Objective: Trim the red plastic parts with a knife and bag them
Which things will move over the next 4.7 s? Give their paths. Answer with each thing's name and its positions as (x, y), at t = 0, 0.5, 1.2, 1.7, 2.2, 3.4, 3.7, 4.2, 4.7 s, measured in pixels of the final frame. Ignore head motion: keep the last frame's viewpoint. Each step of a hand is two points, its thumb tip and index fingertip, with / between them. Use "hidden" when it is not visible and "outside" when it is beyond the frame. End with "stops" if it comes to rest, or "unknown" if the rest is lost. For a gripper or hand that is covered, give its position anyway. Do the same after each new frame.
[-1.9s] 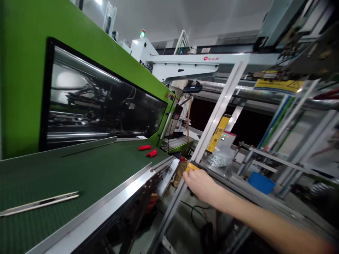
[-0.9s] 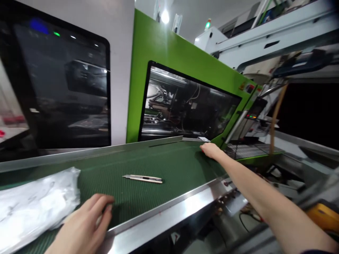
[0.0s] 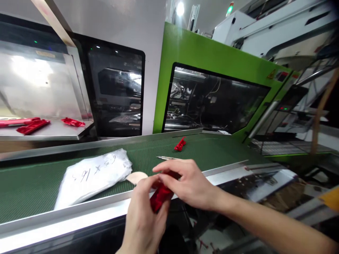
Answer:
red plastic housing shell: (161, 195) outside outside outside outside outside outside outside outside
cream utility knife: (171, 159) (169, 162) outside outside outside outside outside outside outside
left hand: (164, 195)/(157, 178) outside/(112, 252) outside outside outside outside outside outside outside
right hand: (162, 168)/(155, 167) (171, 163)/(168, 161) outside outside outside outside outside outside outside

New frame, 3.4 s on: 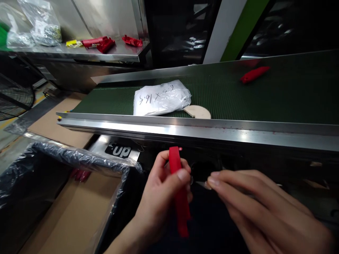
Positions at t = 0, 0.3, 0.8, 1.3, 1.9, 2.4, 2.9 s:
red plastic housing shell: (179, 191) (181, 203) (181, 206) (178, 206) (178, 214) (177, 220) (180, 221)
cream utility knife: (208, 186) (227, 176) (230, 178) (227, 177) (231, 179) (233, 177) (246, 174)
left hand: (185, 167)/(181, 163) (204, 193)/(189, 180) (200, 198)/(191, 184) (191, 196)/(194, 185) (178, 183)/(198, 187) (174, 188)/(205, 205) (184, 192)/(204, 198)
right hand: (230, 200)/(206, 187) (225, 185)/(203, 170) (223, 182)/(204, 172) (220, 186)/(201, 175) (225, 188)/(206, 179) (227, 190)/(206, 184) (234, 184)/(215, 176)

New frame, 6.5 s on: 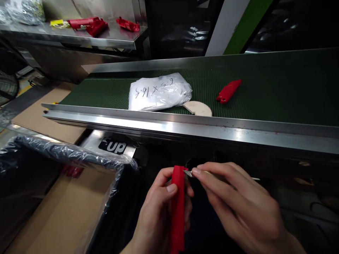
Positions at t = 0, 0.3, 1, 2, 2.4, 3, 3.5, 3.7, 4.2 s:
red plastic housing shell: (177, 209) (180, 211) (179, 214) (171, 191) (167, 187) (176, 195) (176, 215) (179, 218) (180, 218)
cream utility knife: (212, 176) (197, 172) (192, 180) (207, 227) (206, 205) (209, 209) (202, 175) (224, 182) (227, 182)
left hand: (176, 183)/(186, 177) (178, 184)/(188, 180) (178, 185)/(187, 182) (171, 163)/(175, 160) (179, 165)/(174, 160) (188, 173)/(181, 168) (196, 193)/(184, 184) (202, 197)/(186, 186) (203, 205)/(188, 194)
right hand: (215, 187)/(194, 174) (216, 187)/(196, 174) (217, 194)/(195, 181) (203, 232)/(186, 228) (227, 220)/(208, 208) (183, 209)/(183, 223) (218, 193)/(203, 177) (219, 192)/(202, 178) (221, 186)/(204, 173)

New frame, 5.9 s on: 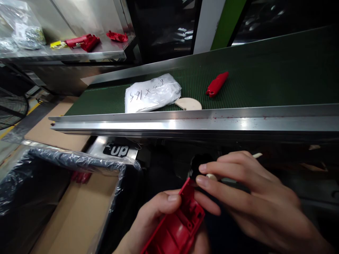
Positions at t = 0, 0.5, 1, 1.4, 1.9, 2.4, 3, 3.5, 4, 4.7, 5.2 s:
red plastic housing shell: (176, 224) (177, 228) (170, 226) (184, 223) (175, 202) (162, 171) (160, 170) (144, 180) (129, 181) (124, 149) (152, 162)
cream utility knife: (218, 175) (217, 175) (215, 162) (219, 184) (217, 165) (190, 207) (193, 201) (247, 90) (261, 97) stops
small clear plastic bag: hidden hidden hidden hidden hidden hidden hidden hidden hidden (152, 124) (171, 165)
left hand: (172, 192)/(188, 204) (178, 193)/(211, 223) (174, 192)/(212, 217) (189, 194)/(211, 207) (171, 165)/(188, 161) (150, 145)/(168, 138) (150, 144)/(167, 137) (143, 158)/(148, 151) (126, 166)/(132, 160) (140, 146)/(127, 133) (167, 154)/(159, 146)
right hand: (227, 188)/(198, 185) (227, 190)/(197, 185) (223, 175)/(213, 161) (194, 182)/(193, 186) (206, 172)/(209, 147) (195, 219)/(172, 212) (211, 213)/(184, 209) (246, 84)/(239, 83) (159, 98)/(164, 97) (150, 113)/(163, 128) (175, 153)/(173, 141)

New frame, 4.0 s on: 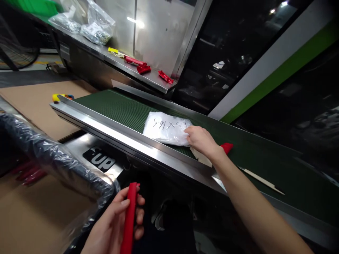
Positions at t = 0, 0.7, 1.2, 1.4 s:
red plastic housing shell: (129, 219) (156, 184) (167, 205) (168, 206)
small clear plastic bag: hidden (192, 171) (188, 219) (189, 217)
left hand: (135, 197)/(137, 190) (179, 191)/(164, 167) (187, 204)/(175, 188) (189, 205)/(177, 187)
right hand: (181, 137)/(185, 138) (198, 164)/(200, 180) (198, 208)/(191, 189) (209, 203)/(190, 198)

